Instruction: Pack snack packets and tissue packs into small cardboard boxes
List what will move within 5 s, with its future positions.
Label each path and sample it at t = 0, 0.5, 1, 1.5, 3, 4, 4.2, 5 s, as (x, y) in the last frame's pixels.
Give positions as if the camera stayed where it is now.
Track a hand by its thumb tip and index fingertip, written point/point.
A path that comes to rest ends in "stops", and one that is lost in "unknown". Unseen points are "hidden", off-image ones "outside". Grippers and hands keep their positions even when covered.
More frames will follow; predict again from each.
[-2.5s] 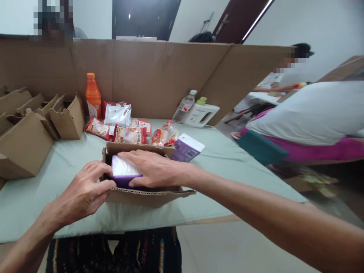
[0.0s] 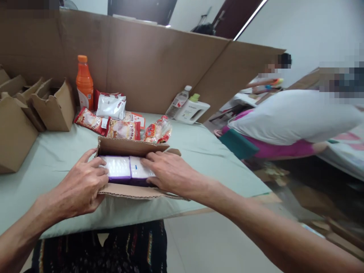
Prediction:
small cardboard box with taped flaps: (138, 171) (147, 163) (148, 160) (139, 169) (320, 173) (216, 119) (217, 119) (211, 126)
left hand: (103, 188)/(101, 193) (97, 187)/(109, 170) (105, 171)/(113, 152) (107, 184)/(113, 162) (169, 198)/(188, 175) (175, 198)/(175, 182) (176, 197)/(174, 182) (139, 195)/(142, 186)
right hand: (149, 178)/(145, 167) (179, 161)/(170, 161) (177, 154)/(167, 139) (160, 194)/(151, 165) (228, 219)/(217, 184) (213, 124)/(226, 120) (212, 123)/(231, 119) (155, 163)/(155, 157)

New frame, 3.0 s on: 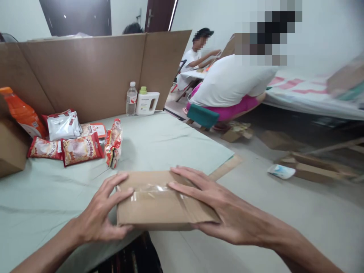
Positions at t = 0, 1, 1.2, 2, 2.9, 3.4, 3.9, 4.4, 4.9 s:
small cardboard box with taped flaps: (162, 200) (159, 113) (159, 114) (131, 135) stops
small brown cardboard box: (10, 148) (10, 148) (10, 148) (10, 148) outside (82, 195) (82, 196) (88, 189) (94, 199)
clear and red rice cracker bag: (114, 143) (114, 143) (114, 143) (114, 143) (114, 143) (114, 143) (114, 143) (111, 129) (39, 196)
left hand: (129, 220)/(134, 190) (151, 206)/(148, 187) (151, 205)/(148, 186) (113, 220)/(114, 206) outside outside outside/(2, 260) outside/(8, 258) outside/(8, 251)
right hand: (191, 218)/(168, 185) (167, 116)/(176, 109) (166, 115)/(179, 106) (128, 172)/(129, 164) (129, 171)/(129, 165) (126, 173)/(126, 167) (123, 141)/(126, 143) (122, 138)/(126, 134) (60, 176)/(74, 184)

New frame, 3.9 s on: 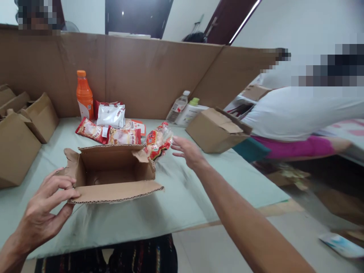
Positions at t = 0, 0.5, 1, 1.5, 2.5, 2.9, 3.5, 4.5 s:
small brown cardboard box: (113, 176) (119, 173) (122, 184) (122, 178) (118, 170) (118, 167) (119, 167) (115, 171)
clear and red rice cracker bag: (159, 141) (175, 123) (117, 159) (114, 157) (104, 172) (114, 164) (114, 164) hidden
left hand: (68, 195)/(80, 198) (71, 195)/(81, 198) (72, 194)/(80, 193) (77, 196)/(86, 192) (79, 192)/(87, 191) (86, 185)/(75, 161) (88, 182)/(92, 175) (88, 173)/(87, 157)
right hand: (169, 139)/(167, 142) (183, 135)/(186, 132) (137, 150)/(143, 160) (130, 149)/(135, 160) (129, 170)/(124, 176) (127, 145)/(119, 146) (148, 148)/(142, 148) (133, 162)/(125, 150)

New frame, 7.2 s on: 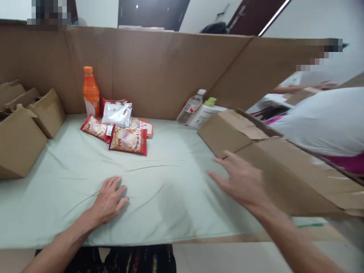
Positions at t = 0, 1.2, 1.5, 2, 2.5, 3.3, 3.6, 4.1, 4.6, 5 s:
small cardboard box with corrugated edges: (20, 143) (106, 183) (117, 183) (120, 181) (116, 182) (114, 184) (117, 193) (118, 188) (117, 186) (120, 184)
red-edged snack packet: (129, 140) (129, 140) (129, 140) (129, 140) (129, 140) (164, 117) (105, 160) (102, 189) stops
left hand: (124, 199)/(127, 191) (62, 209)/(75, 207) (72, 217)/(91, 199) (84, 207)/(93, 199) (67, 204)/(75, 207) (72, 201)/(76, 205) (71, 201)/(77, 205) (72, 203)/(78, 209) (69, 206)/(77, 208) (74, 199)/(83, 200)
right hand: (209, 167)/(209, 160) (144, 165)/(146, 158) unknown

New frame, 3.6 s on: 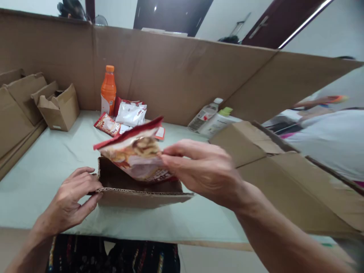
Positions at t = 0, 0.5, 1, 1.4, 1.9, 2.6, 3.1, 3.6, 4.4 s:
small cardboard box with corrugated edges: (141, 186) (142, 182) (140, 179) (145, 177) (145, 174) (143, 173) (157, 176) (236, 147) (230, 135)
red-edged snack packet: (136, 153) (134, 180) (134, 180) (134, 180) (134, 180) hidden hidden hidden hidden
left hand: (97, 189)/(104, 193) (97, 191)/(105, 197) (92, 194)/(104, 196) (98, 187)/(109, 189) (102, 182)/(112, 168) (103, 180)/(117, 173) (116, 176)/(126, 168) (135, 180)/(139, 173) (137, 192)/(140, 184)
right hand: (162, 165)/(156, 167) (144, 170)/(134, 173) (176, 165)/(166, 162) (168, 169)/(157, 168) (173, 182)/(156, 167) (158, 206)/(146, 172) (169, 199)/(156, 171) (230, 155)/(240, 147) (198, 164)/(204, 156)

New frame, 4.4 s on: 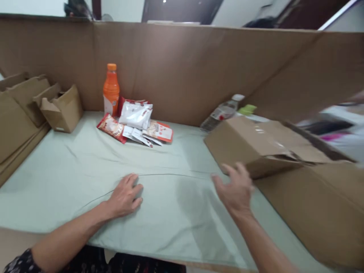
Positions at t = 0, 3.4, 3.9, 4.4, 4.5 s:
small cardboard box with torn flaps: (61, 108) hidden hidden (121, 178) (124, 178)
flat orange and white snack packet: (158, 131) (158, 131) (177, 163) (215, 143) (263, 108)
right hand: (209, 170)/(216, 161) (201, 161)/(200, 160) (172, 163)/(176, 159) (215, 147)/(231, 142) (246, 134)/(272, 117)

